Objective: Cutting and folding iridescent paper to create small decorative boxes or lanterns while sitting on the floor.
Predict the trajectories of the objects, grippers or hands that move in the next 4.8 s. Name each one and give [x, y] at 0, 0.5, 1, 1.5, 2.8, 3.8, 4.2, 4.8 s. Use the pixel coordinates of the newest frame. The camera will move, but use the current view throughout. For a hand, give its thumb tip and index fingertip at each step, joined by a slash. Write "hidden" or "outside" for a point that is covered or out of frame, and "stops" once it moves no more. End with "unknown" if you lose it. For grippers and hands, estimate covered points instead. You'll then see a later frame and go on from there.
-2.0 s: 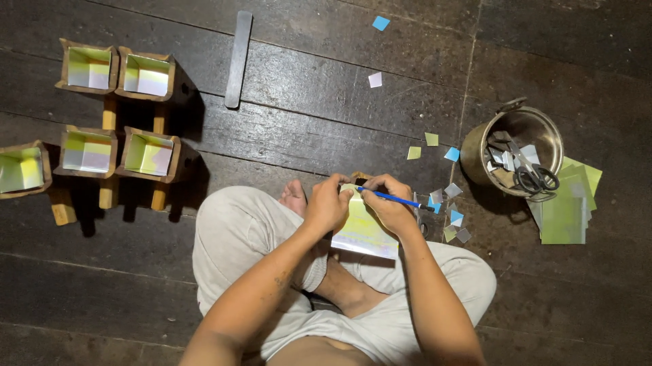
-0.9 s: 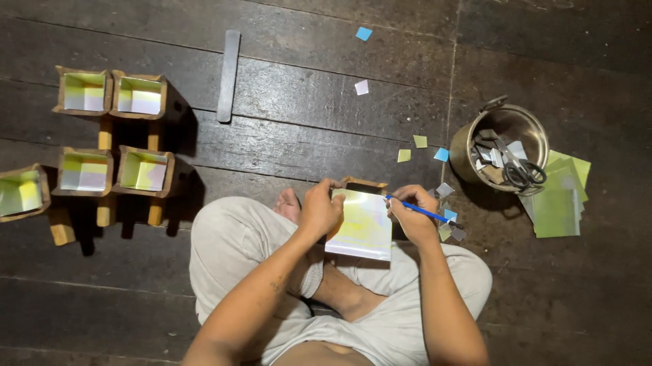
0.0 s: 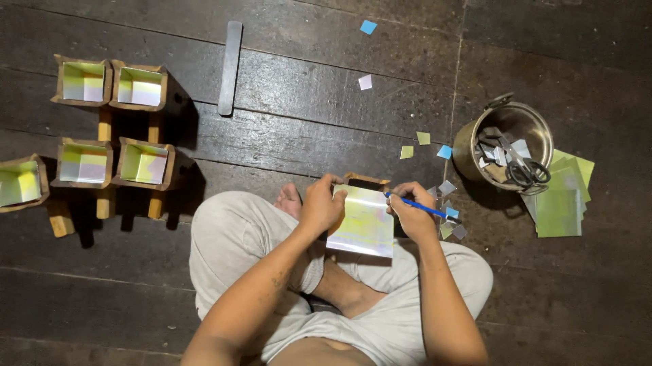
iridescent paper sheet: [362, 222] [362, 221] [361, 222] [361, 221] [390, 214] [375, 236] [360, 231] [357, 228]
blue pencil: [419, 206] [423, 202] [402, 200] [403, 197] [467, 267] [448, 238] [423, 225] [410, 219]
wooden box holder with pegs: [366, 184] [366, 184] [366, 184] [366, 184] [348, 216] [353, 198] [361, 189] [361, 189]
left hand: [344, 192]/[341, 184] [344, 193]/[341, 185] [345, 192]/[343, 185] [344, 192]/[343, 185] [348, 183]/[347, 170] [342, 196]/[337, 189] stops
right hand: [392, 196]/[396, 198] [394, 192]/[398, 193] [375, 194]/[378, 193] [375, 195]/[376, 195] [428, 229]/[436, 223] [410, 216]/[410, 209] [387, 209]/[389, 201] [379, 204]/[381, 198]

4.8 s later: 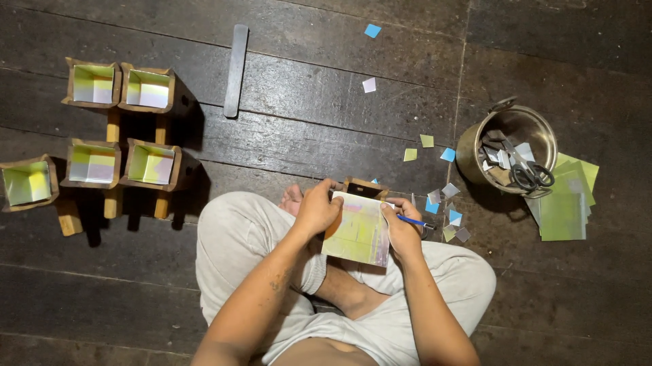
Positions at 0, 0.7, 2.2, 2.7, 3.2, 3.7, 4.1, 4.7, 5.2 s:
blue pencil: [411, 221] [408, 222] [412, 224] [415, 226] [385, 209] [383, 207] [383, 207] [399, 213] [421, 218]
right hand: [380, 206]/[382, 199] [381, 203]/[383, 198] [384, 204]/[384, 198] [400, 202]/[398, 196] [354, 203]/[359, 199] [354, 202]/[358, 200] [354, 202]/[358, 201] [367, 201]/[372, 199] [390, 208]/[394, 207]

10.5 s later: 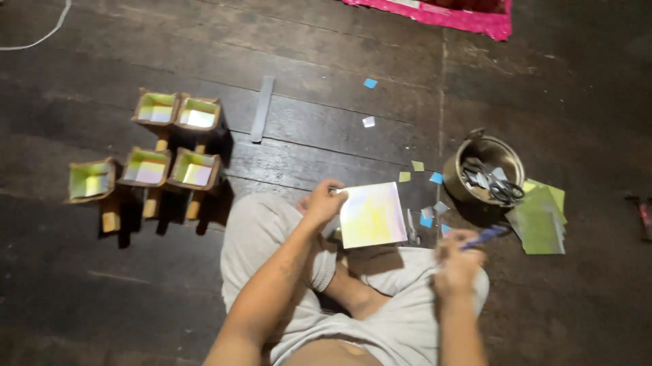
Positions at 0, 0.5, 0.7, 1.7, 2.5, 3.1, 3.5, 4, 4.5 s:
iridescent paper sheet: [372, 215] [391, 207] [412, 204] [395, 212] [373, 210] stops
blue pencil: [479, 239] [452, 224] [474, 220] [446, 206] [412, 190] [408, 192] [406, 184] [400, 183] [400, 182]
wooden box holder with pegs: [371, 199] [371, 199] [361, 208] [354, 201] [366, 189] stops
left hand: [344, 196]/[342, 188] [350, 190]/[348, 180] [365, 197]/[370, 178] [354, 201]/[352, 177] [355, 194]/[346, 179] [353, 189]/[349, 184] stops
right hand: [448, 242]/[455, 236] [416, 222]/[427, 216] [436, 215]/[438, 213] [417, 202]/[419, 203] [386, 196]/[391, 194] stops

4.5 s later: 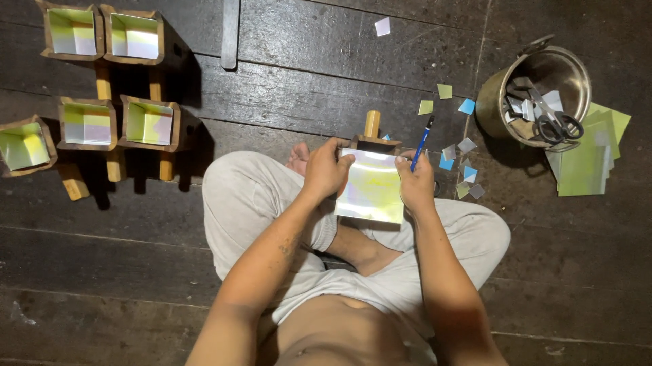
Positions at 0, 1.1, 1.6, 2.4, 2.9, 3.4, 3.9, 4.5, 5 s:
blue pencil: [421, 144] [471, 150] [399, 164] [392, 163] [405, 164] [436, 174] [434, 170] [434, 170] [441, 178]
right hand: [400, 160]/[399, 157] [454, 147]/[436, 145] [362, 160]/[369, 155] [359, 159]/[363, 155] [369, 156]/[374, 153] [399, 163]/[406, 164] [399, 160]/[405, 162] [399, 160]/[405, 160] [415, 158]/[416, 153]

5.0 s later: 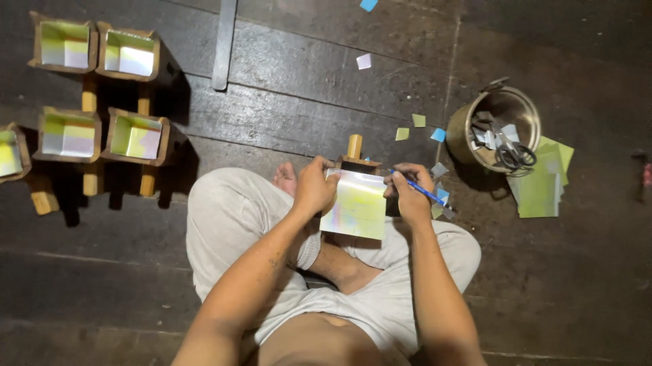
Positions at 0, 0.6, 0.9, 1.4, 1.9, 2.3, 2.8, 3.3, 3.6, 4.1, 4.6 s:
iridescent paper sheet: [356, 204] [375, 203] [385, 220] [381, 218] [361, 216] stops
blue pencil: [421, 190] [434, 260] [455, 270] [451, 255] [428, 225] [418, 217] [407, 209] stops
wooden box holder with pegs: [358, 167] [358, 167] [353, 184] [348, 184] [364, 179] stops
left hand: [337, 174]/[332, 167] [349, 180]/[343, 170] [346, 175]/[352, 160] [336, 184]/[338, 162] [334, 182]/[343, 166] [341, 193]/[342, 167] [340, 191]/[338, 181] stops
right hand: [398, 172]/[398, 168] [402, 230]/[407, 222] [422, 232]/[426, 227] [418, 220]/[422, 218] [389, 204]/[395, 192] [381, 201]/[387, 190] [380, 197]/[384, 186] [378, 193]/[382, 187] stops

